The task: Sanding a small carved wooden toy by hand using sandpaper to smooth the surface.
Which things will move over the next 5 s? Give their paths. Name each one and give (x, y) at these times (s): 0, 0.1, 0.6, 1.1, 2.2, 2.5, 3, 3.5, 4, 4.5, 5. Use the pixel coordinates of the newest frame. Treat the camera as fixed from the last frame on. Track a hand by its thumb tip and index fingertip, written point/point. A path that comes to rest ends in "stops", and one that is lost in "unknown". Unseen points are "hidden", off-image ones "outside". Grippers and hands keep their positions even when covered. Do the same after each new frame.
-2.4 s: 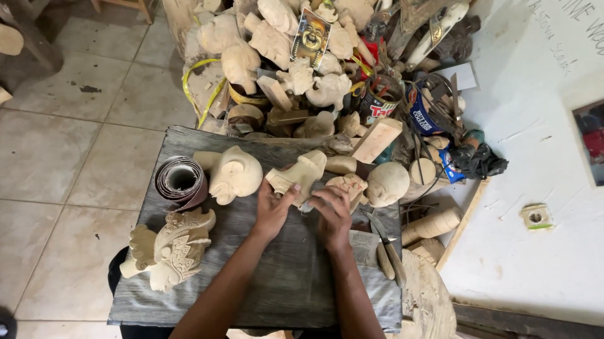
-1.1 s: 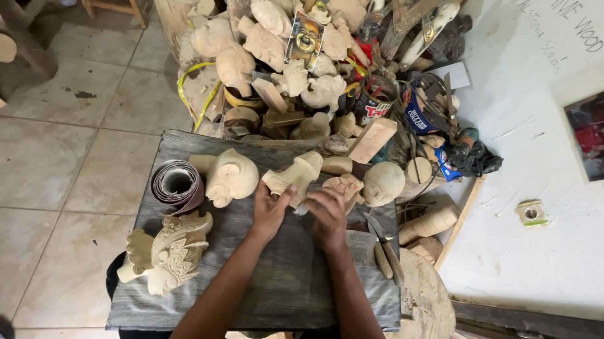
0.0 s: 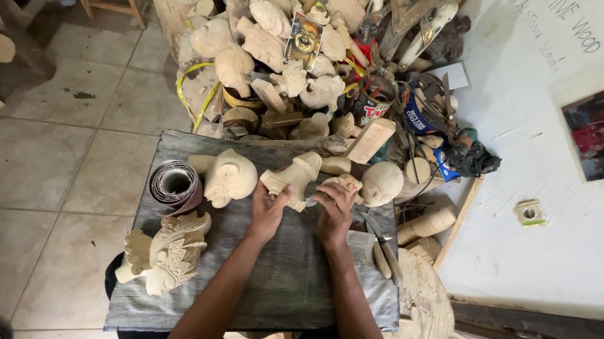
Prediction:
small folded piece of sandpaper: (311, 202) (296, 214) (309, 202) (295, 214) (308, 190) (313, 183) (305, 190) (307, 183) (309, 184) (304, 188) (316, 180)
left hand: (282, 195)/(271, 182) (292, 186)/(280, 173) (289, 188)/(278, 175) (293, 187)/(281, 172) (299, 191)/(289, 177) (299, 193)/(290, 179) (298, 193)/(288, 180) (294, 188)/(286, 176) (296, 187)/(287, 174) (285, 187)/(281, 178) (295, 186)/(290, 176)
right hand: (323, 193)/(311, 197) (310, 203)/(296, 207) (323, 195)/(309, 199) (306, 204)/(293, 208) (325, 190)/(311, 189) (325, 189)/(316, 186) (313, 198)/(306, 192) (315, 192)/(308, 186) (316, 192)/(310, 186) (310, 199)/(302, 191) (322, 189)/(316, 182)

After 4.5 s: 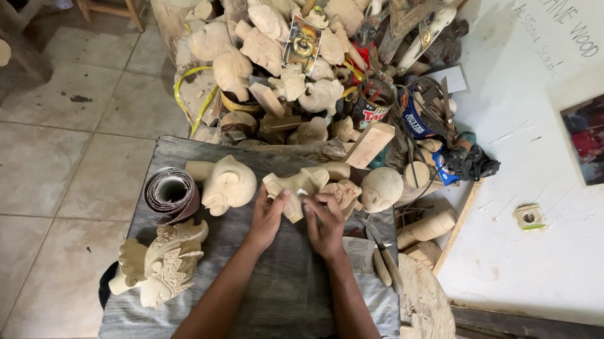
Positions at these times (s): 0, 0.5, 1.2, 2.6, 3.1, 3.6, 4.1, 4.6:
small folded piece of sandpaper: (302, 193) (315, 184) (315, 184) (299, 189) (314, 182) (293, 199) (313, 180) (302, 192)
left hand: (283, 192)/(279, 182) (293, 191)/(287, 180) (293, 191)/(288, 179) (293, 189)/(294, 178) (293, 191)/(292, 179) (283, 186)/(283, 175) (295, 193)/(293, 180) (293, 190)/(293, 179)
right hand: (309, 204)/(301, 196) (321, 193)/(315, 186) (319, 194)/(315, 186) (305, 199)/(298, 192) (320, 191)/(313, 183) (303, 206)/(294, 201) (318, 190)/(312, 182) (305, 203)/(300, 195)

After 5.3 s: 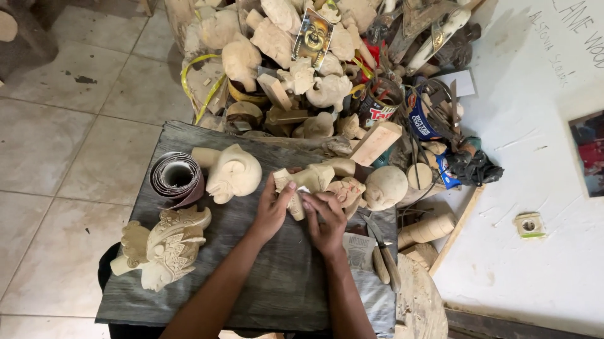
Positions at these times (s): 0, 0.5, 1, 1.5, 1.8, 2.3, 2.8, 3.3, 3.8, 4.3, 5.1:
small folded piece of sandpaper: (303, 190) (316, 179) (299, 193) (318, 180) (321, 179) (298, 197) (313, 181) (301, 189) (317, 178) (304, 188) (310, 181)
right hand: (305, 200)/(302, 192) (316, 189)/(314, 182) (304, 202)/(299, 196) (319, 190)/(318, 183) (324, 187)/(321, 181) (302, 203)/(297, 201) (318, 189)/(314, 184) (303, 199)/(299, 193) (320, 187)/(317, 181) (307, 198)/(302, 191) (315, 191)/(312, 187)

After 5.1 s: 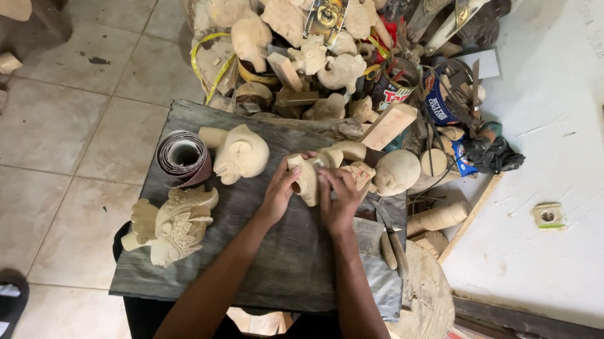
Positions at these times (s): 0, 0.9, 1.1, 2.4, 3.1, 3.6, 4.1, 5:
small folded piece of sandpaper: (317, 164) (329, 157) (313, 161) (312, 169) (315, 170) (318, 171) (328, 167) (337, 169)
left hand: (301, 167)/(308, 155) (298, 169)/(307, 155) (297, 170)/(307, 155) (297, 171)/(306, 154) (289, 164)/(299, 155) (284, 160)/(296, 153) (284, 157)/(294, 146) (290, 157)/(293, 154)
right hand: (322, 175)/(318, 171) (334, 165)/(331, 160) (321, 172)/(316, 166) (312, 181)/(310, 175) (317, 180)/(315, 175) (316, 181)/(315, 175) (326, 176)/(326, 171) (332, 178)/(335, 175)

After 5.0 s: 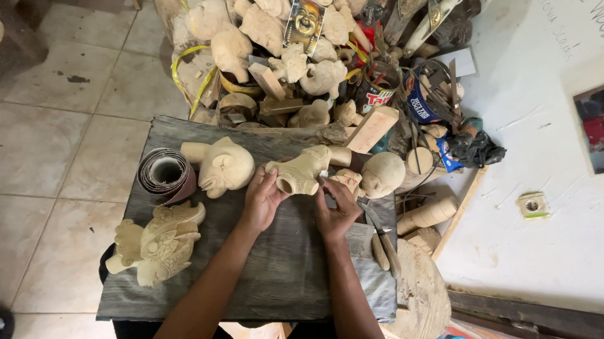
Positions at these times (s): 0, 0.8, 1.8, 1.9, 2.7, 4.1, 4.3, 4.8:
carved wooden puppet torso: (299, 171) (300, 171) (301, 182) (300, 182) (303, 174) (305, 159) stops
left hand: (275, 166)/(278, 163) (268, 167)/(278, 165) (277, 174)/(283, 172) (276, 177)/(284, 168) (308, 196)/(285, 164) (302, 187)/(287, 152) (303, 192)/(285, 153) (301, 189)/(278, 154)
right hand: (318, 184)/(321, 181) (317, 182)/(320, 177) (329, 179)/(325, 171) (329, 178)/(324, 172) (322, 179)/(320, 170) (312, 179)/(318, 177) (315, 179)/(318, 176) (323, 180)/(328, 177)

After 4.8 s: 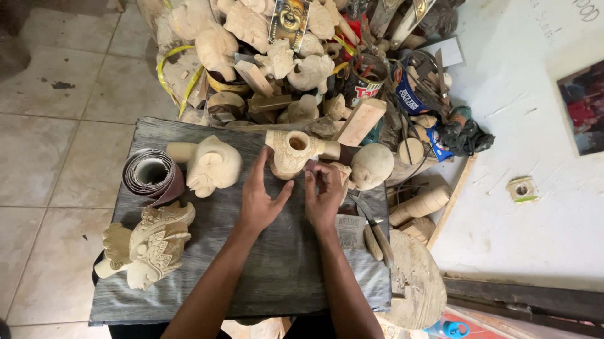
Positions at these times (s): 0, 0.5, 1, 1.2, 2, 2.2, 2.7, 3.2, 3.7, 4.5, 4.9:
small folded piece of sandpaper: (311, 167) (346, 172) (380, 182) (388, 180) (346, 184) (335, 186) (283, 198) (273, 204) (287, 197) stops
small carved wooden face with red markings: (341, 175) (341, 175) (341, 175) (341, 175) (318, 196) (310, 205) (261, 205) (268, 203) stops
left hand: (290, 183)/(264, 149) (303, 187)/(285, 161) (352, 203)/(361, 178) (359, 189)/(361, 163) (326, 219)/(315, 175) (322, 226)/(309, 187) (263, 208)/(250, 185) (265, 207)/(260, 185) (257, 207)/(253, 186) stops
right hand: (311, 173)/(316, 170) (344, 178)/(350, 171) (379, 188)/(385, 182) (388, 187)/(394, 182) (346, 192)/(351, 188) (336, 194)/(338, 190) (294, 205)/(287, 202) (285, 203)/(278, 201) (297, 200)/(292, 197) (288, 203)/(285, 201) (294, 201)/(290, 198)

